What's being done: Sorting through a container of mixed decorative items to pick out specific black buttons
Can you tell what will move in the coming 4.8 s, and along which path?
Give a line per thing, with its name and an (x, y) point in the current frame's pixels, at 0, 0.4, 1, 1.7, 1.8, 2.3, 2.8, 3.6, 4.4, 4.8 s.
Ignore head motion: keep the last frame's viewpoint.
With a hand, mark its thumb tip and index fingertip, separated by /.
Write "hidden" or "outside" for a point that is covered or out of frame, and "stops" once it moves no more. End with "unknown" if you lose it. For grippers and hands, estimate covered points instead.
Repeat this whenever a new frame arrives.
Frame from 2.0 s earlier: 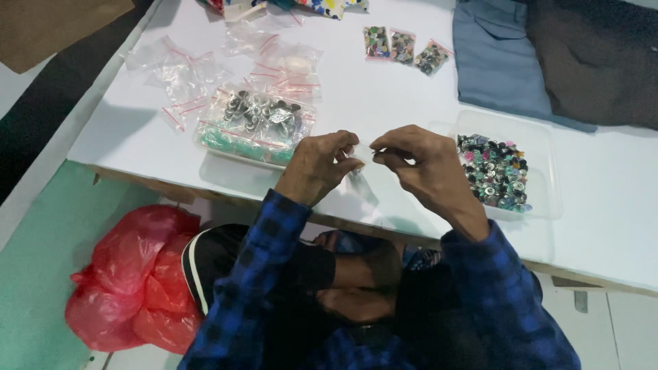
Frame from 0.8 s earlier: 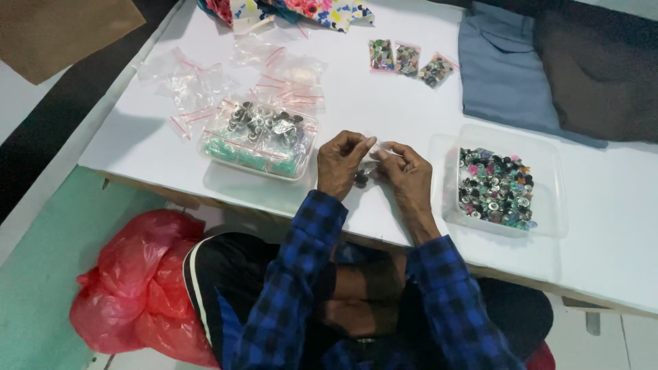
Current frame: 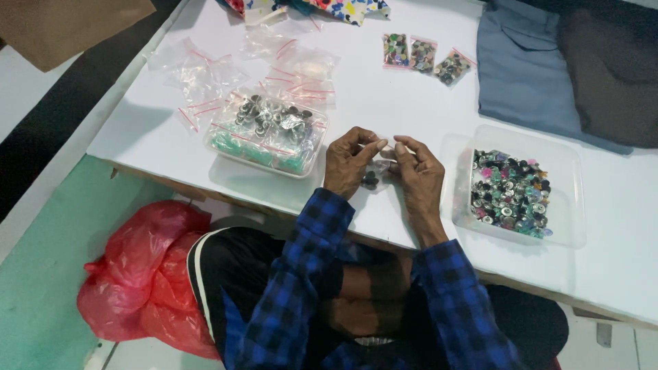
small clear zip bag of dark buttons: (374, 172) (376, 161) (386, 144) (382, 154) (381, 160) (255, 115) (236, 114) (243, 121) (257, 120) (257, 120)
left hand: (384, 140)/(379, 141) (376, 133)/(371, 136) (367, 131)/(361, 126) (357, 160)/(356, 161) (352, 168)/(349, 169) (242, 129)/(214, 127) (218, 120)/(215, 118) (232, 122)/(223, 117) (473, 203)/(477, 193) (499, 223)/(486, 223)
right hand: (397, 144)/(394, 138) (386, 145)/(382, 137) (389, 147)/(408, 132) (396, 157)/(406, 149) (397, 159)/(405, 150) (259, 87)/(264, 74) (241, 96)/(226, 75) (246, 109)/(230, 88) (521, 177)/(508, 184) (523, 229)/(503, 210)

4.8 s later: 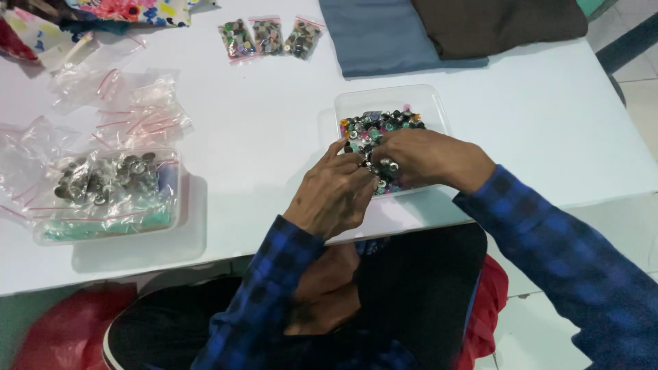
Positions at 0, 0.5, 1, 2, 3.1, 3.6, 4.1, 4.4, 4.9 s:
left hand: (372, 184)/(364, 187) (352, 150)/(373, 134) (360, 144)/(375, 139) (364, 143)/(375, 139) (358, 148)/(371, 147) (362, 150)/(372, 145) (370, 153)/(377, 145) (367, 146)/(373, 146) (367, 153)/(373, 149)
right hand: (402, 176)/(381, 165) (414, 145)/(408, 144) (390, 143)/(379, 136) (425, 135)/(419, 137) (400, 152)/(383, 140) (402, 149)/(389, 142) (398, 132)/(389, 132) (397, 122)/(388, 114) (394, 125)/(390, 124)

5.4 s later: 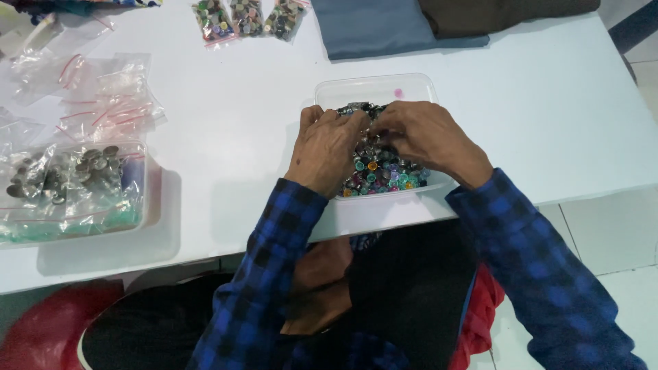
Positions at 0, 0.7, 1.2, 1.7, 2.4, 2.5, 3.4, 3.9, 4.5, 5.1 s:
round black button: hidden hidden hidden hidden (366, 117) (362, 120) (247, 183) stops
round black button: hidden hidden hidden hidden (374, 117) (370, 118) (256, 180) (262, 180) stops
left hand: (351, 140)/(360, 136) (356, 140)/(360, 129) (355, 144)/(359, 129) (354, 146)/(364, 145) (361, 130)/(366, 119) (356, 130)/(361, 120) (235, 193)/(236, 187) (241, 194)/(223, 174) (344, 145)/(349, 140) (368, 131)/(365, 127)
right hand: (387, 138)/(374, 130) (375, 133)/(368, 124) (376, 138)/(364, 132) (380, 132)/(369, 128) (370, 127)/(370, 122) (365, 129)/(366, 125) (251, 185)/(254, 180) (242, 207)/(237, 179) (370, 147)/(353, 142) (372, 127)/(354, 133)

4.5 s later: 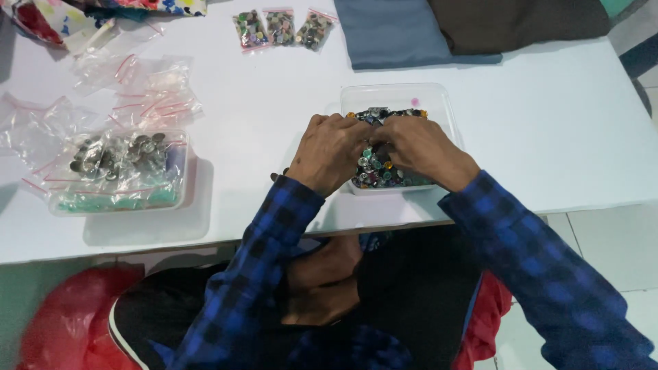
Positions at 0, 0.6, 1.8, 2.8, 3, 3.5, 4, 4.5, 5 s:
round black button: hidden hidden hidden (337, 152) (271, 198) (273, 186) (274, 179) stops
round black button: hidden hidden hidden (353, 154) (296, 207) (283, 184) stops
left hand: (364, 143)/(369, 139) (386, 132)/(384, 128) (359, 119)/(364, 114) (329, 163)/(323, 155) (264, 205)/(256, 199) (268, 195)/(255, 179) (268, 186)/(260, 170) stops
right hand: (387, 147)/(372, 141) (391, 126)/(374, 131) (374, 140)/(366, 130) (346, 160)/(345, 145) (292, 208)/(287, 206) (277, 190)/(281, 176) (279, 185)/(276, 166) (280, 186)/(281, 165) (283, 184)/(285, 159)

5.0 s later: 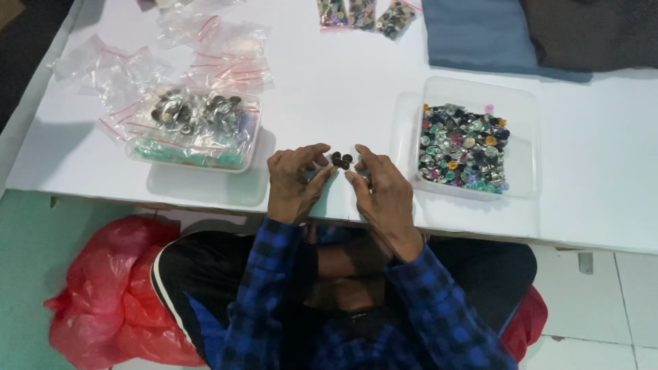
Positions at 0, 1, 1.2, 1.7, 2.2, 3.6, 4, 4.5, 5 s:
left hand: (336, 170)/(330, 150) (438, 148)/(451, 143) (442, 135)/(457, 131) (446, 131)/(457, 125) (440, 134)/(451, 125) (449, 140)/(456, 129) (451, 141)/(455, 129) (452, 139)/(457, 133) (351, 187)/(347, 186)
right hand: (350, 172)/(357, 147) (484, 160)/(464, 156) (493, 159)/(475, 155) (476, 149)/(463, 147) (454, 155)/(445, 150) (453, 153)/(443, 153) (469, 136)/(458, 127) (464, 137)/(461, 114) (372, 194)/(369, 189)

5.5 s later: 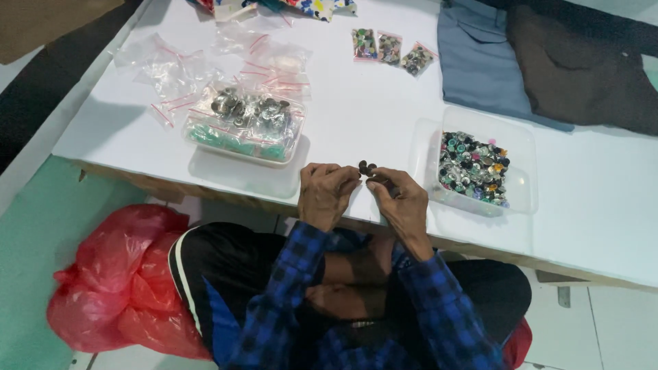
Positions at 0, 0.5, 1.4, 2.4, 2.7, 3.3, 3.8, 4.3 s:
left hand: (353, 180)/(355, 181) (357, 180)/(351, 167) (360, 174)/(363, 157) (365, 170)/(364, 148) (393, 166)/(399, 154) (464, 162)/(468, 162) stops
right hand: (370, 180)/(374, 168) (367, 180)/(379, 164) (369, 175)/(377, 158) (380, 168)/(394, 151) (421, 192)/(428, 176) (483, 160)/(474, 160) (513, 180)/(502, 173) (521, 180)/(504, 175)

